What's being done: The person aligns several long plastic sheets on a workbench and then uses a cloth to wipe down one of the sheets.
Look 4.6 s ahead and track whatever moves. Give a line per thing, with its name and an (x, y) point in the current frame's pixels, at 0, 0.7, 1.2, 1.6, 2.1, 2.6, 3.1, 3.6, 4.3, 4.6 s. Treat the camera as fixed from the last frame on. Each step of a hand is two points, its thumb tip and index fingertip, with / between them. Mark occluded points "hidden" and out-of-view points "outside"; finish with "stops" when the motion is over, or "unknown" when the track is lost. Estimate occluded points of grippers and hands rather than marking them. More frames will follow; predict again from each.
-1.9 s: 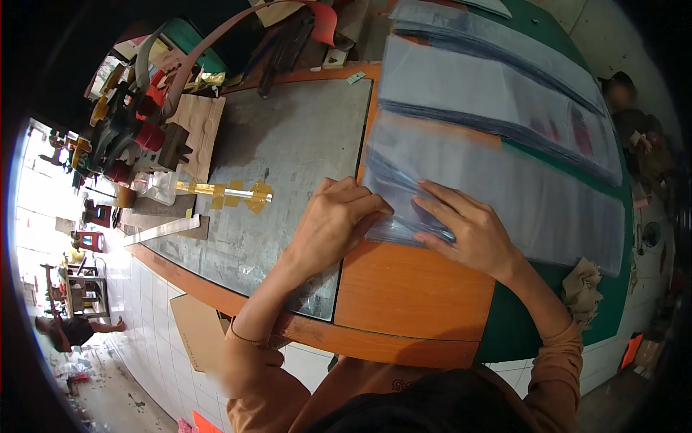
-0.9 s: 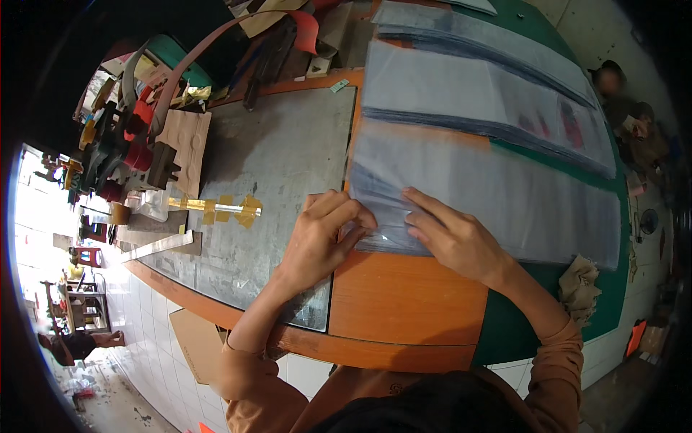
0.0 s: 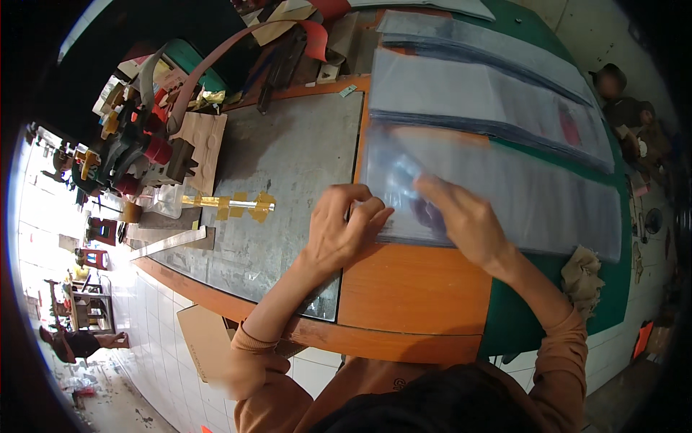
bundle of long clear plastic sheets: (497, 195) (481, 273) (485, 263) (482, 262) (430, 265) (409, 265) (406, 302) (433, 313) (528, 91) (509, 105)
left hand: (384, 215)/(382, 203) (322, 305)/(319, 280) (355, 285)/(329, 260) (319, 289)/(299, 256) (234, 243)/(227, 221) (238, 244)/(238, 233) (189, 290)/(174, 267) (222, 307)/(219, 286) (364, 52)/(358, 65) (379, 71)/(375, 77)
right hand: (440, 199)/(428, 177) (567, 226)/(557, 208) (593, 190)/(599, 180) (606, 200)/(606, 174) (583, 217)/(584, 197) (549, 219)/(556, 198) (598, 291)/(615, 268) (588, 324)/(595, 316) (628, 135)/(627, 135) (592, 127)/(594, 128)

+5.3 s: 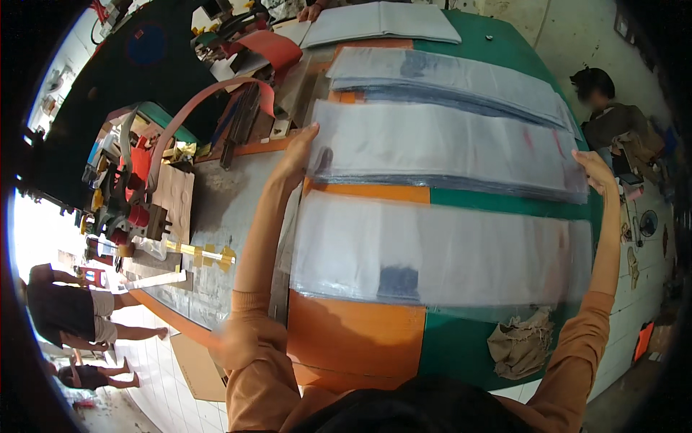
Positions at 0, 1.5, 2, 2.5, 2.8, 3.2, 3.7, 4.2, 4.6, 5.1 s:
bundle of long clear plastic sheets: (449, 146) (413, 150) stops
left hand: (311, 121)/(318, 127) (325, 275)/(325, 252) (310, 275)/(323, 250) (306, 281)/(311, 233) (311, 273)/(312, 251) (316, 262)/(310, 249) (310, 270)/(310, 255) (306, 277)/(305, 245) (309, 278)/(313, 261) (316, 265)/(309, 244)
right hand: (572, 150)/(577, 156) (361, 275)/(350, 247) (350, 298)/(352, 250) (361, 253)/(333, 230) (338, 285)/(337, 252) (343, 278)/(337, 250) (342, 279)/(339, 254) (362, 260)/(328, 243) (338, 290)/(336, 261) (370, 251)/(344, 230)

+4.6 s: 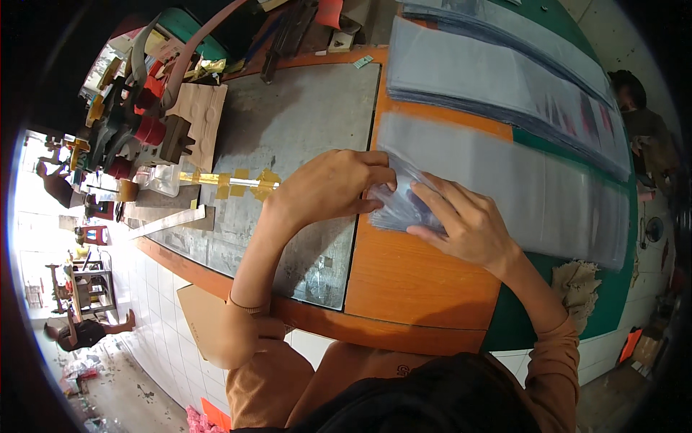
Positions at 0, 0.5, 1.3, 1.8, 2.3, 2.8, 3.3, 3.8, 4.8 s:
left hand: (378, 209)/(385, 190) (394, 192)/(388, 166) (392, 199)/(394, 173) (373, 221)/(392, 170) (384, 187)/(391, 174) (384, 210)/(399, 130) (399, 193)/(389, 128) (385, 207)/(375, 105) (386, 203)/(379, 103)
right hand: (415, 225)/(420, 189) (458, 181)/(443, 151) (447, 195)/(432, 175) (423, 219)/(431, 196) (416, 221)/(426, 195) (441, 200)/(428, 182) (423, 216)/(432, 186) (438, 200)/(432, 181) (440, 204)/(436, 184)

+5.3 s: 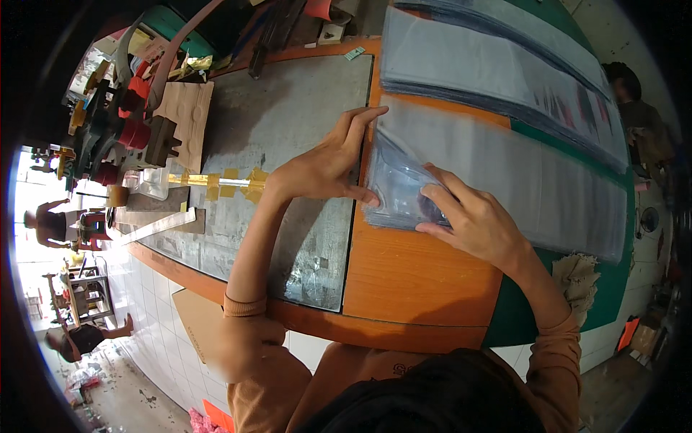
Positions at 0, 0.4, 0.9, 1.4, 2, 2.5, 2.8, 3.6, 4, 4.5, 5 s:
bundle of long clear plastic sheets: (506, 178) (507, 179) (642, 168) (460, 275) (486, 267) (492, 254) (480, 247) (522, 71) (510, 85) (528, 79) (528, 79)
left hand: (378, 208)/(379, 107) (394, 184)/(383, 104) (413, 208)/(412, 188) (290, 290)/(305, 268) (328, 285)/(315, 260) (235, 287)/(209, 260) (195, 270)/(187, 261) (380, 13)/(361, 9) (365, 21)/(349, 16) (378, 88)/(370, 66) (387, 212)/(393, 158)
right hand: (426, 219)/(435, 198) (426, 204)/(432, 200) unknown

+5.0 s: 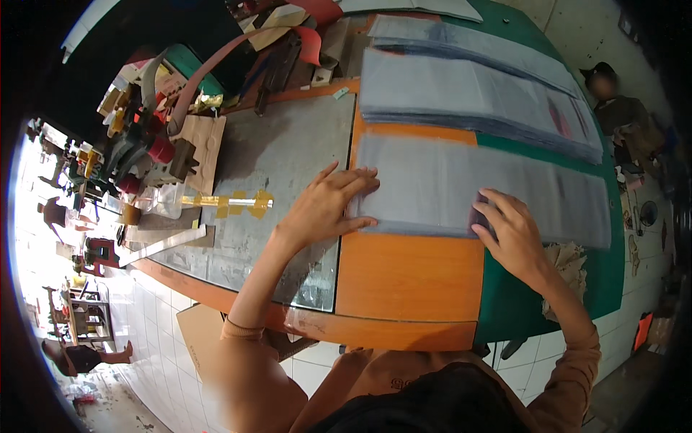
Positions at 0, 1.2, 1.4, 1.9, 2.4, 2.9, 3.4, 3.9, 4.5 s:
stack of long translucent plastic sheets: (484, 192) (477, 188) (484, 184) (487, 173) stops
left hand: (372, 224)/(375, 177) (366, 223)/(356, 180) (370, 215)/(362, 188) (377, 182)/(376, 168) (377, 180)/(373, 171) (367, 203)/(374, 168) (361, 199)/(373, 171) (368, 175)/(362, 148) (370, 176)/(374, 169)
right hand: (478, 229)/(481, 208) (597, 239)/(603, 200) (578, 220)/(585, 177) (411, 195)/(412, 186) (415, 178)/(421, 165) (407, 193)/(401, 168) (397, 213)/(399, 176) (410, 177)/(398, 147) (391, 192)/(396, 168)

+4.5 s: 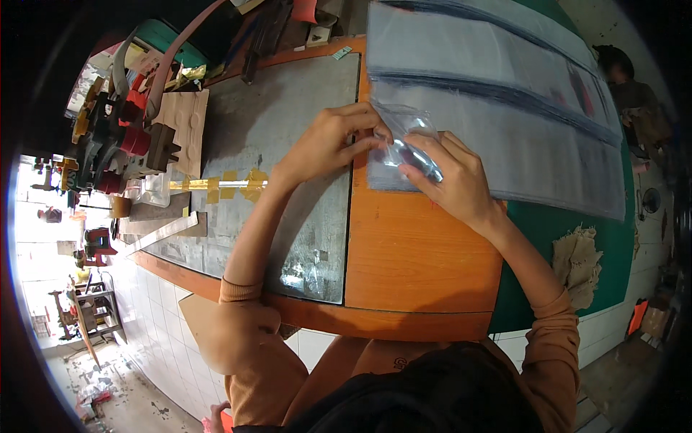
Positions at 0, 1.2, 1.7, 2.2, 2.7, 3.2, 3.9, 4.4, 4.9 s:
left hand: (379, 148)/(385, 140) (377, 174)/(382, 149) (389, 158)/(384, 147) (381, 178)/(382, 146) (374, 157)/(367, 133) (380, 174)/(381, 149) (382, 175)/(387, 141) (378, 170)/(369, 154) (381, 170)/(372, 161)
right hand: (405, 168)/(410, 140) (412, 183)/(406, 141) (408, 179)/(406, 144) (423, 155)/(397, 131) (419, 157)/(401, 134) (409, 184)/(406, 143) (415, 173)/(420, 161) (418, 183)/(426, 166) (414, 189)/(420, 166)

